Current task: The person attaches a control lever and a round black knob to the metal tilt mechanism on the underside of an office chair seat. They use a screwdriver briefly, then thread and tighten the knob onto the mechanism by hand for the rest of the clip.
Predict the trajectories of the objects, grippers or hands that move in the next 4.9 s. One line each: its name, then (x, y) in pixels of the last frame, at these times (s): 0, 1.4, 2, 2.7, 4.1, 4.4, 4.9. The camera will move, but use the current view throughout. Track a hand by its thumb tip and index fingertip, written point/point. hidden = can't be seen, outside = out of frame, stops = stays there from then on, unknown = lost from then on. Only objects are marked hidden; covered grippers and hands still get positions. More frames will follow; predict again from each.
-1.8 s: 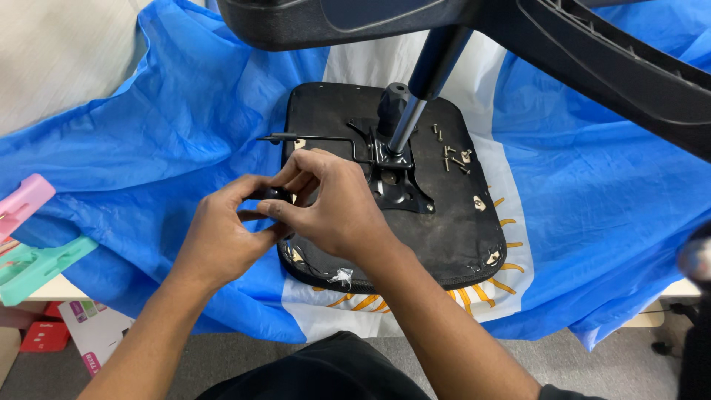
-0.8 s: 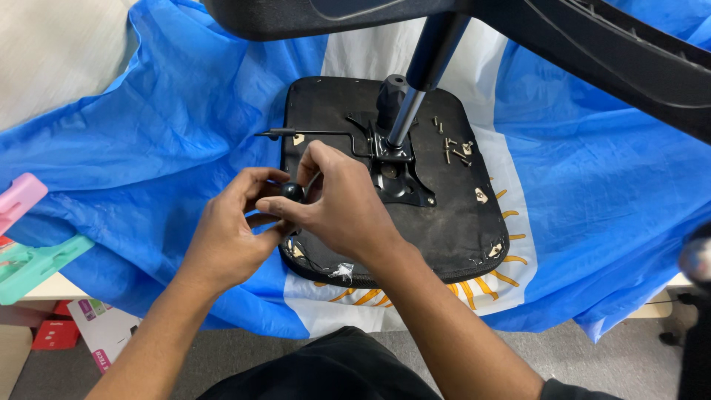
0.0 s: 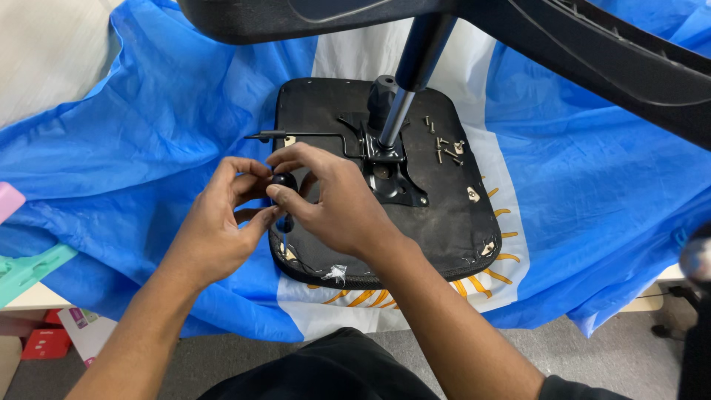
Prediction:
screwdriver with round black and blue handle: (283, 189) (282, 194) (283, 194) (279, 193) (261, 199) (274, 192) (276, 199)
left hand: (278, 209)/(266, 175) (291, 220)/(272, 176) (286, 218)/(266, 182) (287, 223)/(267, 180) (276, 225)/(271, 181) (275, 216)/(251, 141) (282, 224)/(266, 165)
right hand: (268, 195)/(276, 175) (270, 206)/(285, 185) (275, 205)/(281, 183) (268, 208)/(281, 183) (245, 212)/(273, 194) (262, 202)/(263, 177) (248, 212)/(281, 189)

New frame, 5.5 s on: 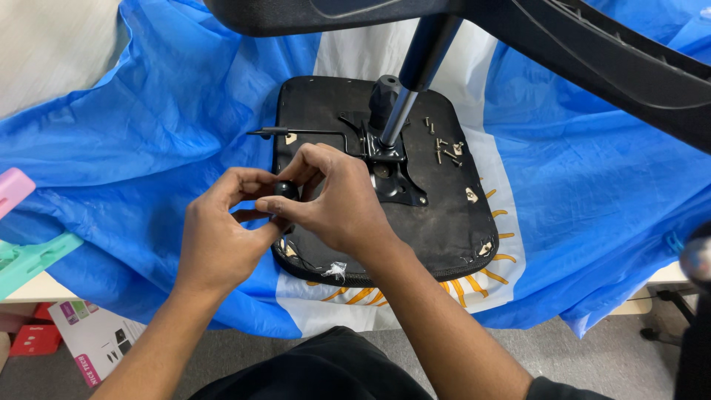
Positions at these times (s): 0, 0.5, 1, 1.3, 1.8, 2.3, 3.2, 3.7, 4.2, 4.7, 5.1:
screwdriver with round black and blue handle: (283, 193) (289, 186) (283, 183) (286, 192) (292, 180) (283, 180) (283, 204) (282, 210) (281, 209) (274, 205) (283, 190)
left hand: (286, 217)/(274, 179) (298, 216)/(278, 182) (287, 203)/(263, 168) (292, 216)/(276, 180) (293, 210)/(279, 175) (285, 199)/(265, 170) (281, 228)/(276, 187) (282, 232)/(276, 198) (280, 231)/(279, 194) (285, 232)/(275, 188) (283, 213)/(264, 184)
right hand: (262, 208)/(289, 187) (271, 195)/(286, 179) (275, 196)/(275, 169) (268, 208)/(296, 185) (276, 185)/(288, 171) (277, 188)/(284, 168) (258, 219)/(289, 197) (263, 222)/(291, 203) (254, 220)/(290, 201) (267, 218)/(278, 193) (271, 204)/(283, 177)

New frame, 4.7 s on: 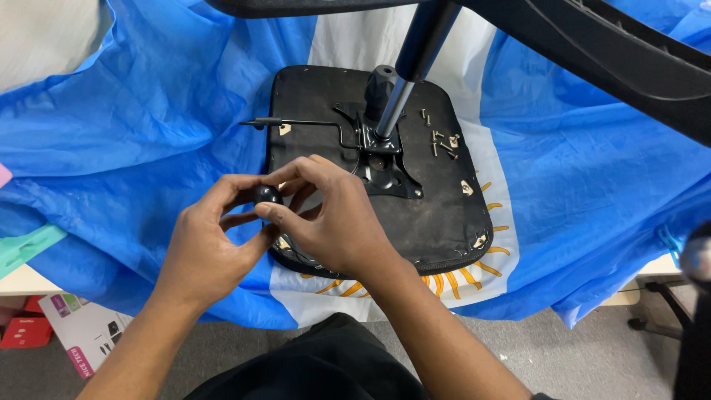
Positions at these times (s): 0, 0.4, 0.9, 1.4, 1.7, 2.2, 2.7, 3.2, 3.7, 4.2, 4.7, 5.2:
screwdriver with round black and blue handle: (267, 199) (276, 183) (278, 185) (283, 191) (283, 208) (265, 211) (276, 223) (275, 211) (261, 213) (269, 211) (274, 217) (278, 214)
left hand: (278, 226)/(268, 182) (276, 208)/(257, 178) (276, 208)/(260, 174) (283, 212)/(273, 173) (282, 222)/(275, 190) (276, 225)/(262, 190) (282, 237)/(275, 196) (278, 235)/(263, 186) (268, 227)/(255, 183) (269, 230)/(261, 184) (269, 238)/(273, 187) (276, 237)/(258, 188)
right hand: (259, 212)/(271, 187) (263, 198)/(276, 170) (266, 203)/(280, 178) (263, 207)/(282, 180) (264, 221)/(286, 195) (276, 225)/(266, 188) (268, 238)/(260, 205) (263, 224)/(259, 196) (261, 226)/(247, 193) (246, 221)/(262, 191) (261, 232)/(284, 203) (264, 232)/(267, 193)

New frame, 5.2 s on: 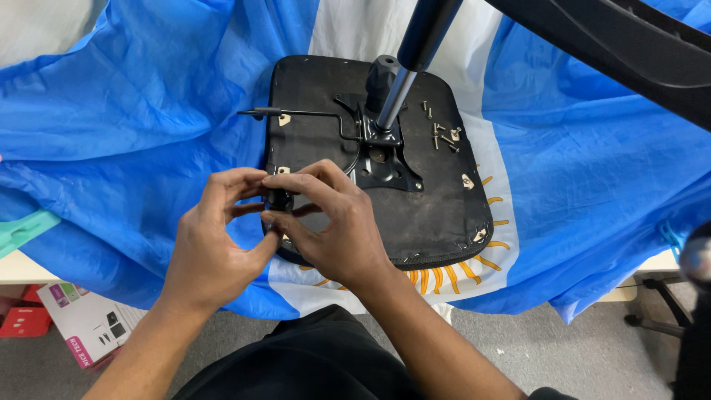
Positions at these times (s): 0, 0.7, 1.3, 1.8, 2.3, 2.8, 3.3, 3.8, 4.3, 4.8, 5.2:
screwdriver with round black and blue handle: (279, 202) (267, 187) (278, 175) (269, 172) (266, 177) (267, 182) (276, 172) (269, 178) (274, 171) (272, 178) (277, 171)
left hand: (277, 226)/(260, 176) (270, 206)/(260, 166) (277, 204)/(262, 165) (275, 193)/(256, 166) (269, 208)/(272, 161) (279, 202)/(258, 172) (272, 204)/(285, 163) (282, 198)/(264, 167) (279, 206)/(284, 164) (285, 197)/(255, 163) (271, 203)/(263, 169)
right hand: (265, 220)/(269, 180) (253, 200)/(263, 168) (263, 185)/(270, 157) (257, 178)/(254, 157) (244, 186)/(276, 172) (262, 190)/(248, 166) (257, 176)/(288, 170) (269, 184)/(257, 156) (253, 178)/(285, 170) (270, 184)/(262, 160) (257, 177)/(287, 169)

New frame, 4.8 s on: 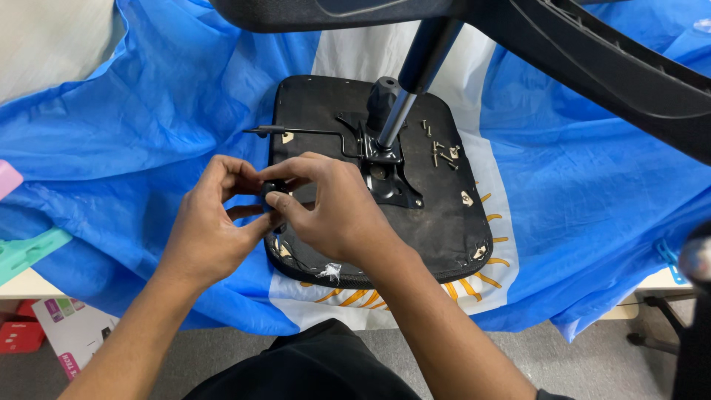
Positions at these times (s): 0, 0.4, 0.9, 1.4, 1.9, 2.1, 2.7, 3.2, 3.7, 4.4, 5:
screwdriver with round black and blue handle: (273, 194) (278, 187) (276, 194) (278, 186) (284, 189) (280, 192) (285, 186) (277, 192) (274, 193) (291, 182) (275, 193)
left hand: (285, 212)/(257, 179) (272, 218)/(264, 185) (285, 217)/(268, 189) (277, 213)/(277, 179) (287, 217)/(273, 180) (288, 216)/(271, 184) (279, 214)/(285, 183) (290, 216)/(277, 185) (287, 215)/(272, 193) (290, 210)/(295, 174) (282, 216)/(274, 181)
right hand: (271, 200)/(263, 177) (259, 194)/(287, 185) (271, 204)/(261, 181) (264, 190)/(279, 180) (270, 191)/(278, 172) (280, 196)/(268, 177) (268, 189)/(288, 180) (271, 192)/(275, 180) (269, 198)/(270, 179) (287, 190)/(296, 170) (269, 202)/(281, 182)

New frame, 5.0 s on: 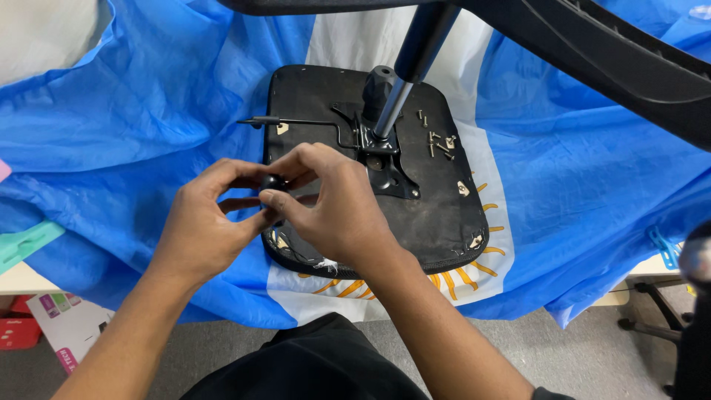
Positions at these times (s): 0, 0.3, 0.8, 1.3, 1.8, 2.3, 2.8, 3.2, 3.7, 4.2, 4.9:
screwdriver with round black and blue handle: (271, 187) (275, 187) (270, 191) (271, 198) (273, 202) (273, 203) (273, 197) (280, 197) (274, 192) (277, 190) (268, 199)
left hand: (278, 210)/(270, 175) (273, 208)/(264, 174) (270, 211)/(259, 171) (271, 221)/(264, 184) (277, 222)/(263, 185) (279, 220)/(264, 186) (281, 225)/(260, 185) (282, 214)/(259, 181) (273, 211)/(256, 160) (277, 211)/(263, 163) (274, 212)/(258, 180)
right hand: (265, 196)/(276, 176) (264, 187)/(265, 167) (268, 203)/(260, 174) (266, 208)/(267, 181) (270, 222)/(269, 185) (275, 219)/(274, 182) (280, 210)/(275, 180) (276, 209)/(285, 179) (271, 208)/(267, 175) (272, 204)/(273, 167) (263, 213)/(275, 183)

